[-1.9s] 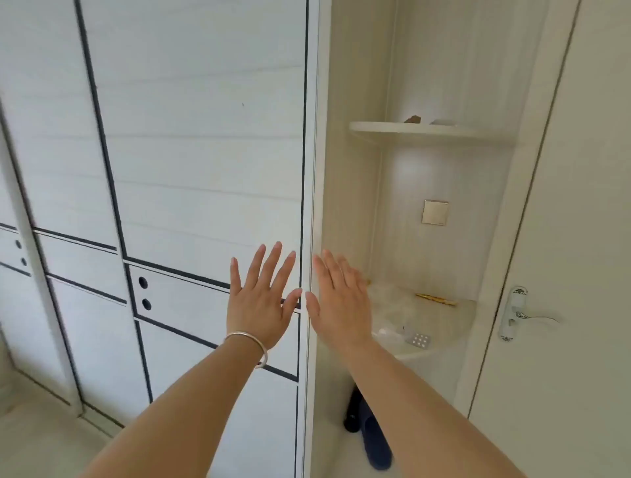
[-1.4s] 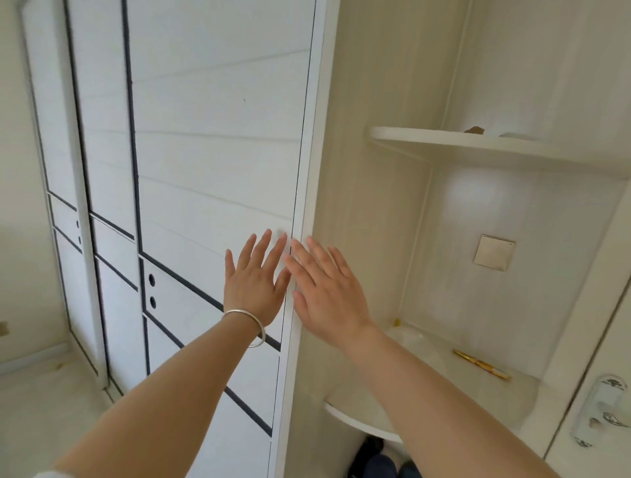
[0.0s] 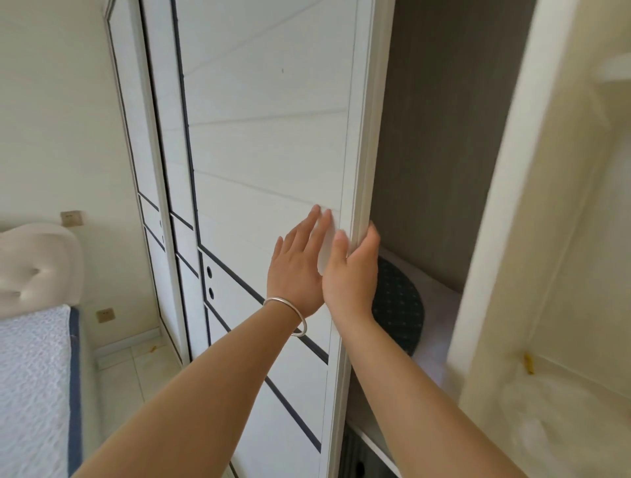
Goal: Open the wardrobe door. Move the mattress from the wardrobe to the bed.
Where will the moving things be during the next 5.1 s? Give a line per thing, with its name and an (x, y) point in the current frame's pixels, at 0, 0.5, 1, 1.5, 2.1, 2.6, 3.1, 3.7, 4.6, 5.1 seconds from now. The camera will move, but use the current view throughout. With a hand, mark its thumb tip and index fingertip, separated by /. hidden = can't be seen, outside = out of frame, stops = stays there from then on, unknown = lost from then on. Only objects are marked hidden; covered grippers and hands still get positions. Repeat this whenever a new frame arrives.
white sliding wardrobe door: (271, 217) (241, 208) (214, 199) (202, 197) (191, 193) stops
blue and grey quilted mattress cushion: (409, 306) (409, 306) (409, 306) (409, 306) (409, 306) (409, 306) (409, 306) (364, 291) (364, 286) (342, 256)
left hand: (343, 256)/(326, 207) (287, 234)/(272, 198) (246, 211)/(232, 185) (225, 203)/(214, 179) (214, 199)/(203, 176) (220, 198)/(218, 176) (315, 258)/(314, 244) (346, 273)/(313, 270) (325, 268)/(314, 294) (300, 223)/(291, 246)
right hand: (343, 226)/(371, 213) (279, 206)/(297, 211) (233, 194)/(250, 199) (218, 188)/(235, 191) (208, 187)/(229, 187) (219, 195)/(230, 197) (318, 256)/(323, 262) (368, 274)/(380, 267) (382, 250)/(399, 262) (387, 215)/(403, 234)

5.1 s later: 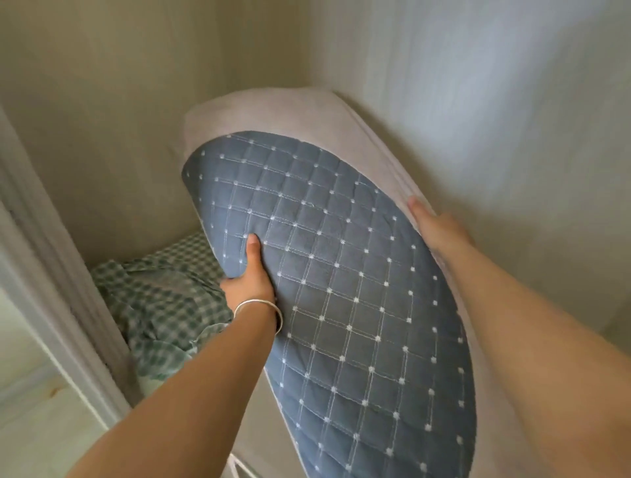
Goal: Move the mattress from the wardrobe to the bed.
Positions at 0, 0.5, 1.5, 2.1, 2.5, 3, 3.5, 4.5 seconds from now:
blue and grey quilted mattress cushion: (350, 296) (283, 315) hidden hidden outside outside outside outside
left hand: (249, 235)/(236, 272) (128, 205)/(136, 237) unknown
right hand: (413, 195)/(430, 221) (420, 207)/(414, 256) outside/(89, 355) outside outside outside outside outside

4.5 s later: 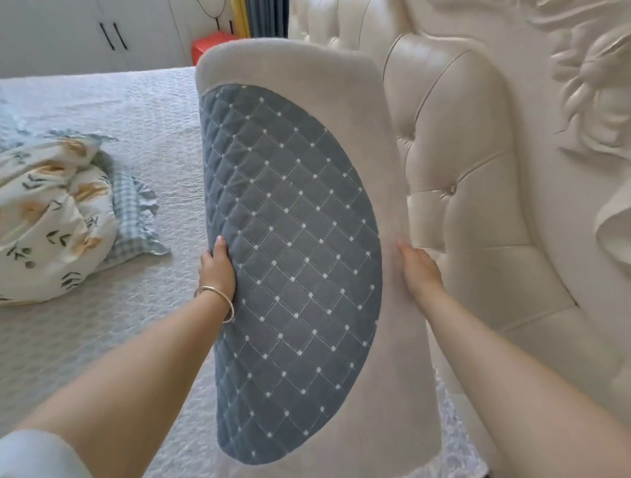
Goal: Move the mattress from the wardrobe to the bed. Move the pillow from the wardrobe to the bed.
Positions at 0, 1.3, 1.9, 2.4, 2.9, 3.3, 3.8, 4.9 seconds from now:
blue and grey quilted mattress cushion: (311, 266) (329, 239) (315, 240) (315, 240) hidden hidden hidden hidden
left hand: (216, 236)/(213, 244) (271, 239)/(262, 250) (288, 255)/(284, 257) (27, 289)/(41, 277) unknown
right hand: (401, 239)/(399, 248) (363, 229)/(382, 228) (331, 256)/(328, 259) (110, 298)/(116, 316) unknown

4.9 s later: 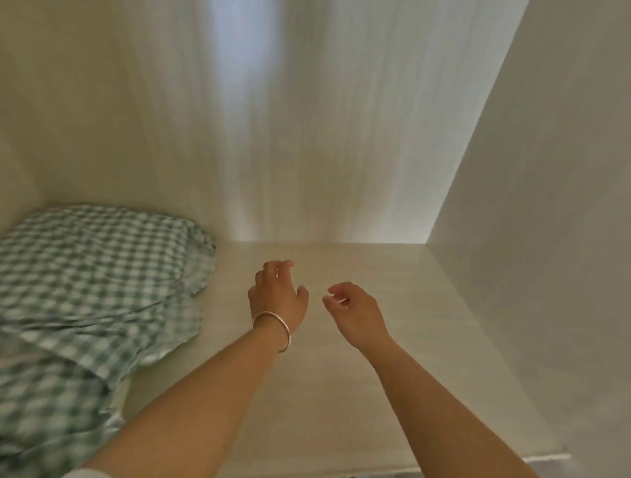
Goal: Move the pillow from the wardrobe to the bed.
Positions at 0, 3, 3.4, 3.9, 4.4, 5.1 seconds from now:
floral pillow with checked back: (89, 320) (252, 367) (240, 350) (236, 347) (335, 438) outside
left hand: (300, 283)/(289, 260) (79, 331)/(95, 344) (162, 308)/(117, 304) (169, 318)/(153, 351) (215, 398)/(191, 429) unknown
right hand: (326, 295)/(327, 290) (278, 295)/(290, 277) (246, 279)/(277, 268) (248, 285)/(271, 284) (318, 317)/(317, 309) outside/(440, 475)

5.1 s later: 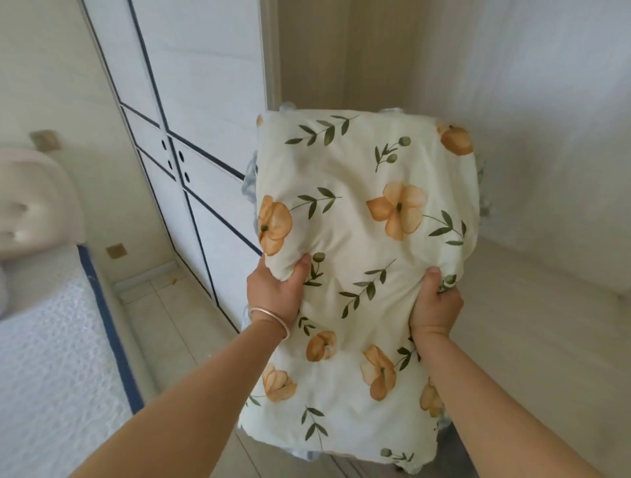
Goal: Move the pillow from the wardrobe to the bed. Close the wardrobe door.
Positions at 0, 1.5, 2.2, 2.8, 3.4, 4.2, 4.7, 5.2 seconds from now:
floral pillow with checked back: (355, 291) (50, 230) outside outside outside outside stops
left hand: (305, 254)/(292, 247) outside outside outside outside outside outside outside
right hand: (435, 267)/(419, 271) (73, 185)/(77, 197) outside outside outside outside outside outside

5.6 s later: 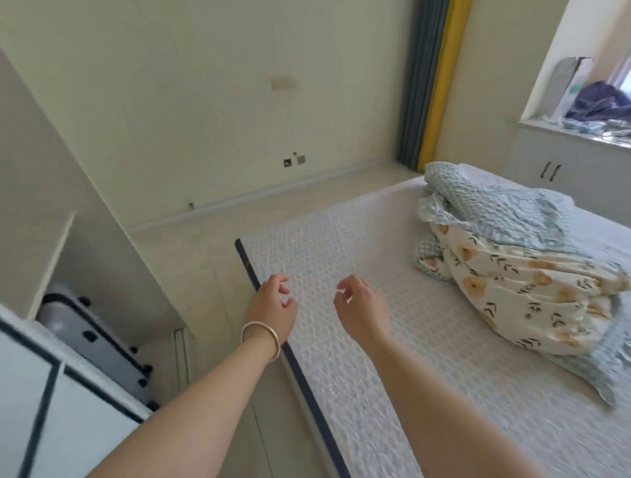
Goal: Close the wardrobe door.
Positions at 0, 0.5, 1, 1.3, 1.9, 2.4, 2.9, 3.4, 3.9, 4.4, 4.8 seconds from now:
white sliding wardrobe door: (54, 414) (54, 414) (54, 414) (54, 414) (54, 414) outside outside outside outside outside outside
left hand: (290, 295)/(290, 278) (152, 251)/(147, 237) (55, 222)/(44, 210) (8, 216)/outside outside outside outside (1, 205)/outside (34, 180)/outside (53, 150)/(21, 119) (61, 141)/(32, 114)
right hand: (341, 288)/(339, 282) (200, 240)/(198, 241) (80, 200)/(74, 205) outside outside outside outside outside outside (12, 112)/(11, 116) (36, 117)/(33, 121)

